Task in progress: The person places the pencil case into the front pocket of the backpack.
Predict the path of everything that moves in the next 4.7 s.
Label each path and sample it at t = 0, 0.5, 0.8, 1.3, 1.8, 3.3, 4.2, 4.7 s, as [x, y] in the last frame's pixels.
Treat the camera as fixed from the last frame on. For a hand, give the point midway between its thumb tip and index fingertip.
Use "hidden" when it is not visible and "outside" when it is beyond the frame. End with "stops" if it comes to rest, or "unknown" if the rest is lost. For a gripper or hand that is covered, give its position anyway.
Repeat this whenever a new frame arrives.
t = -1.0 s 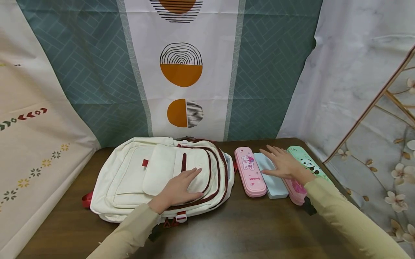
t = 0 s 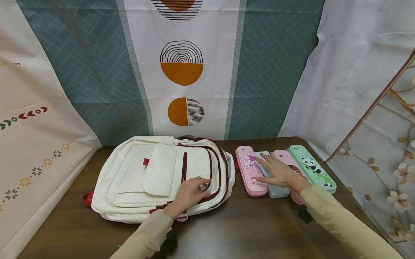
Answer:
left hand: [209, 188] [209, 189] [208, 186] [202, 177] [180, 167] [146, 183] [160, 188] [156, 187]
right hand: [254, 169] [252, 171] stops

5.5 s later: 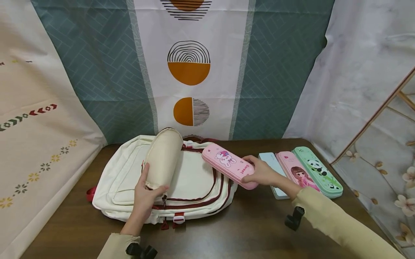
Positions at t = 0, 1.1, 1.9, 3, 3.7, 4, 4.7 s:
pink unicorn pencil case: [230, 165] [192, 181] [184, 184] stops
right hand: [239, 170] [203, 180] [196, 180] [193, 185] [183, 186] [183, 186] [215, 164]

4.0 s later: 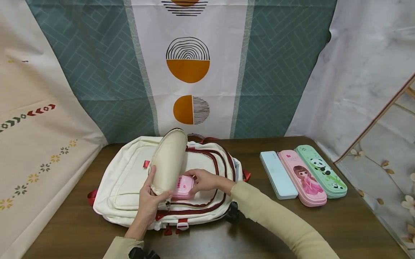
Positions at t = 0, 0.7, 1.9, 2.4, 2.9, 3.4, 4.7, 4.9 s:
light blue pencil case: [279, 174] [279, 174] [279, 174] [275, 173] [271, 176] [273, 176] [270, 175] [270, 174]
right hand: [184, 186] [216, 163] [277, 177] [277, 184] [275, 184] [277, 187] [277, 185] [277, 180]

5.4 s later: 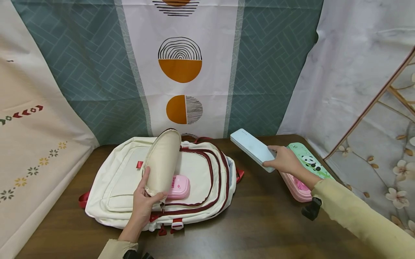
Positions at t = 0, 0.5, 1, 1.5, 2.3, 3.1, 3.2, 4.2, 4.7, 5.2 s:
light blue pencil case: [255, 150] [224, 155] [205, 162] [191, 164] [192, 166] [192, 166] [190, 166] [185, 166] [182, 168] [180, 168]
right hand: [264, 156] [235, 157] [217, 162] [203, 164] [205, 162] [207, 166] [206, 165] [195, 161] [189, 167] [183, 167]

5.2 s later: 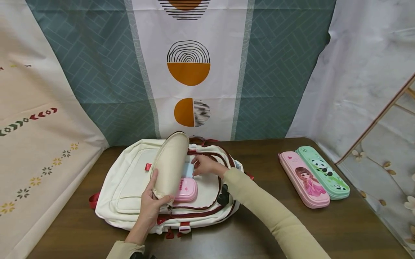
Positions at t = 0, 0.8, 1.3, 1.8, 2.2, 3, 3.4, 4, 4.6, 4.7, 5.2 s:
pink princess pencil case: [304, 179] [304, 179] [304, 179] [304, 179] [305, 178] [291, 177] [289, 177] [289, 177] [253, 162] [243, 166] [220, 172]
left hand: [162, 182] [162, 182] [162, 183] [162, 183] [162, 183] [162, 183] [162, 182] [162, 181] [165, 174] [165, 173] [168, 170]
right hand: [190, 170] [194, 165] [228, 157] [271, 161] [298, 175] [289, 180] [293, 181] [295, 186] [264, 168] [255, 169] [232, 171]

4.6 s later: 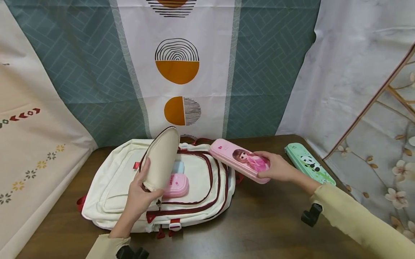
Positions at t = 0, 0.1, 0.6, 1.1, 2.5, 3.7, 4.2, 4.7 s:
pink princess pencil case: [241, 160] [231, 164] [207, 171] [200, 171] [183, 173] [183, 178] [183, 180] [180, 180]
left hand: [155, 174] [154, 173] [158, 170] [157, 166] [164, 169] [153, 175] stops
right hand: [254, 165] [244, 167] [222, 169] [215, 169] [191, 172] [190, 177] [191, 179] [182, 179]

